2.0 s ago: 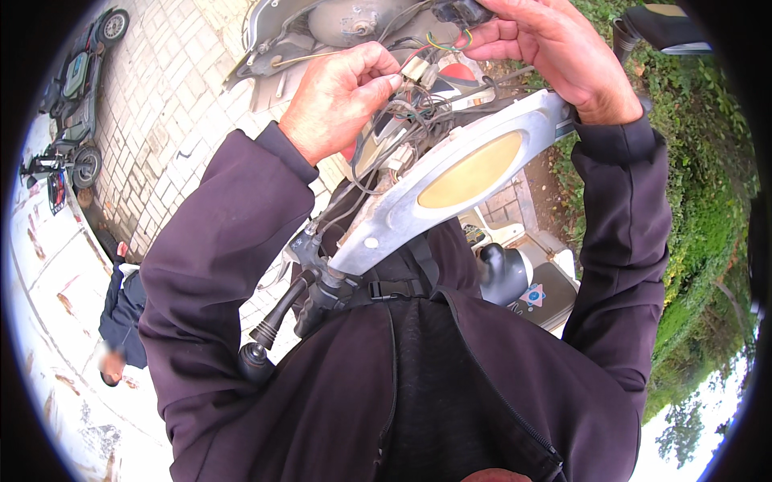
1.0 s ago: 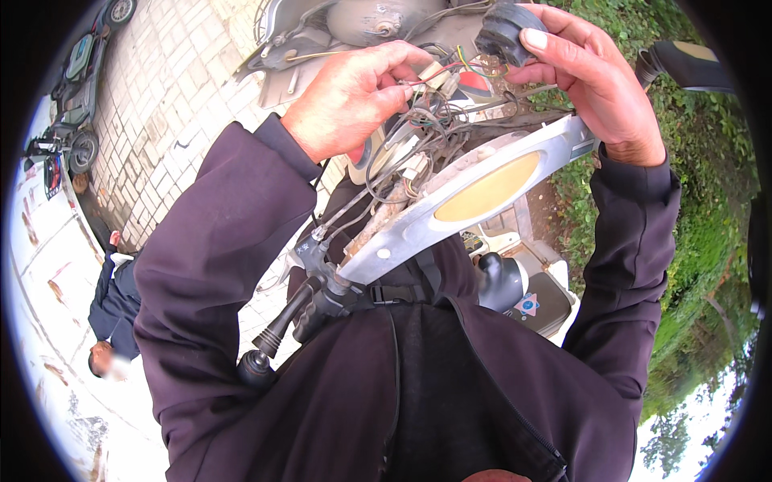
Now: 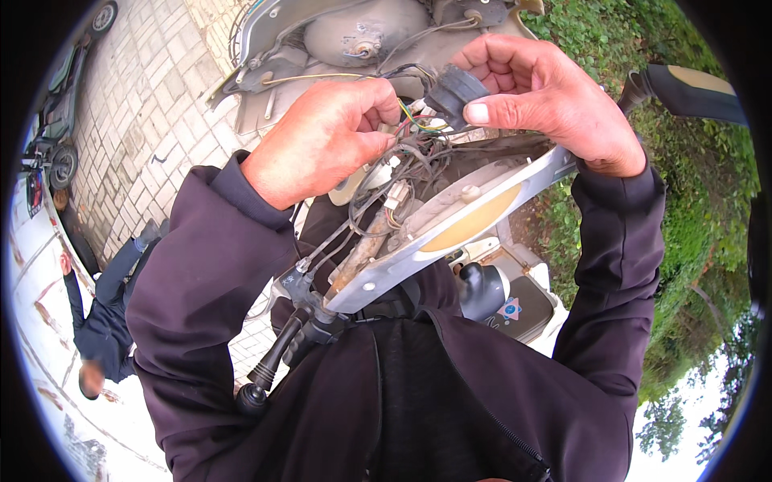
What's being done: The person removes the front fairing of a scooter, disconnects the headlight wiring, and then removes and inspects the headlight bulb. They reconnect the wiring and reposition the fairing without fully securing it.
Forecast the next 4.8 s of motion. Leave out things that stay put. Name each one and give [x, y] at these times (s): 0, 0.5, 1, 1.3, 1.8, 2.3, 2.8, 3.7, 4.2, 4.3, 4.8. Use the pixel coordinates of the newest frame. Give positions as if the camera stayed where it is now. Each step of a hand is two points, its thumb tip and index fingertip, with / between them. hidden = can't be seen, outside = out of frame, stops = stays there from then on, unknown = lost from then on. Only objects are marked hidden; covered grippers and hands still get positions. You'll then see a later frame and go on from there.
round black buzzer with wire leads: [457, 96] [414, 65] [394, 90] [389, 100] [390, 94] [383, 89] [385, 91] [397, 89] [397, 91] [396, 92] [395, 97]
left hand: [386, 136]/[393, 126] [375, 117]/[357, 112] [388, 133]/[381, 70] [380, 137]/[389, 66] [380, 132]/[393, 55] [371, 125]/[385, 54] [371, 127]/[385, 58] [389, 121]/[398, 58] [393, 119]/[397, 61] [391, 120]/[396, 61] [385, 132]/[396, 63]
right hand: [467, 112]/[446, 78] [424, 87]/[408, 53] [431, 122]/[398, 68] [424, 114]/[406, 84] [427, 107]/[427, 81] [418, 96]/[422, 80] [422, 101]/[425, 83] [439, 101]/[420, 77] [437, 92]/[416, 70] [435, 95]/[414, 71] [431, 108]/[423, 84]

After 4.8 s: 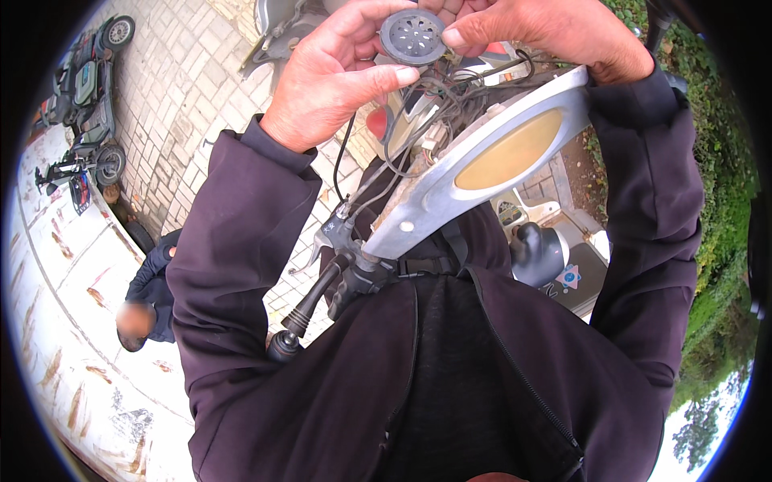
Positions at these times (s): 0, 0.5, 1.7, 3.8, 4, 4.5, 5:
round black buzzer with wire leads: [414, 37] [416, 36] [430, 54] [420, 42] [425, 45] [428, 44] [416, 21]
left hand: [410, 71]/[411, 9] [413, 71]/[410, 8] [426, 92]/[426, 25] [421, 79]/[413, 12] [420, 81]/[418, 12] [423, 78]/[420, 14] [409, 52]/outside
right hand: [449, 41]/[438, 22] [443, 37]/[493, 24] [431, 27]/[463, 38] [454, 64]/[453, 24] [458, 65]/[455, 26] [461, 63]/[462, 24] [454, 45]/[435, 5]

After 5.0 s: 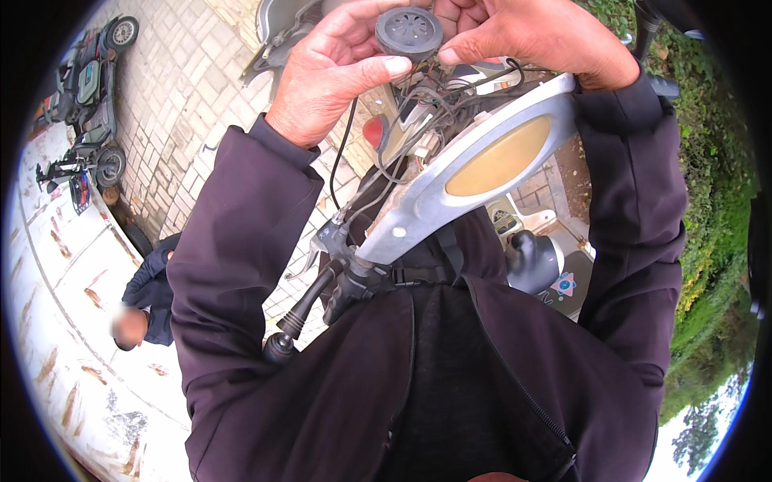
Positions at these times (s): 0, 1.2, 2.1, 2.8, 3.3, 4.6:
round black buzzer with wire leads: [409, 33] [408, 35] [421, 38] [425, 15] [425, 26] [419, 54]
left hand: [402, 62]/[395, 6] [394, 59]/[401, 13] [410, 71]/[406, 11] [408, 46]/[399, 7] [404, 42]/[406, 12] [381, 51]/[413, 22]
right hand: [445, 56]/[427, 17] [441, 51]/[442, 24] [440, 65]/[433, 17] outside [430, 8]/[426, 15] [441, 30]/[441, 34]

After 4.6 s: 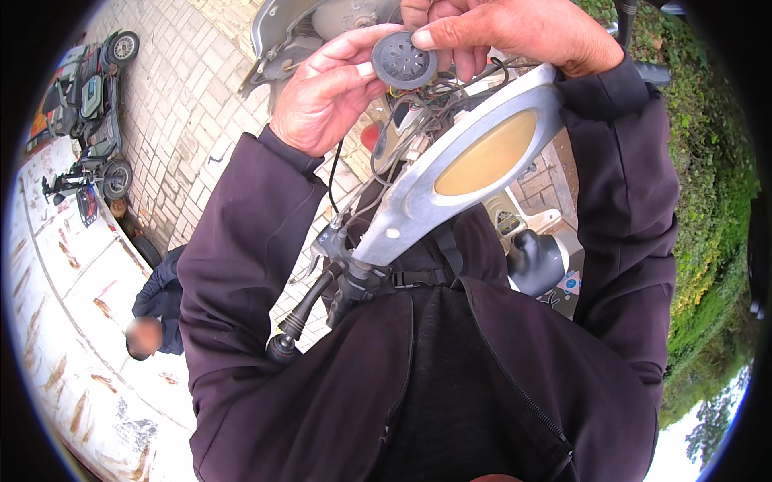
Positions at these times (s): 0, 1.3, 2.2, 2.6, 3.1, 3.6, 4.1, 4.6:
round black buzzer with wire leads: [404, 60] [451, 11] [447, 12] [446, 14] [445, 11] [443, 15] [436, 19] [452, 28]
left hand: [368, 60]/[398, 30] [437, 58]/[441, 46] [436, 48]/[443, 45] [448, 57]/[454, 55] [443, 56]/[440, 51] [433, 59]/[420, 49] [430, 57]/[426, 52] [439, 61]/[433, 65]
right hand: [421, 36]/[422, 39] outside outside [465, 2]/outside [464, 10]/outside [451, 17]/outside [437, 19]/[462, 5] [448, 45]/[479, 10]

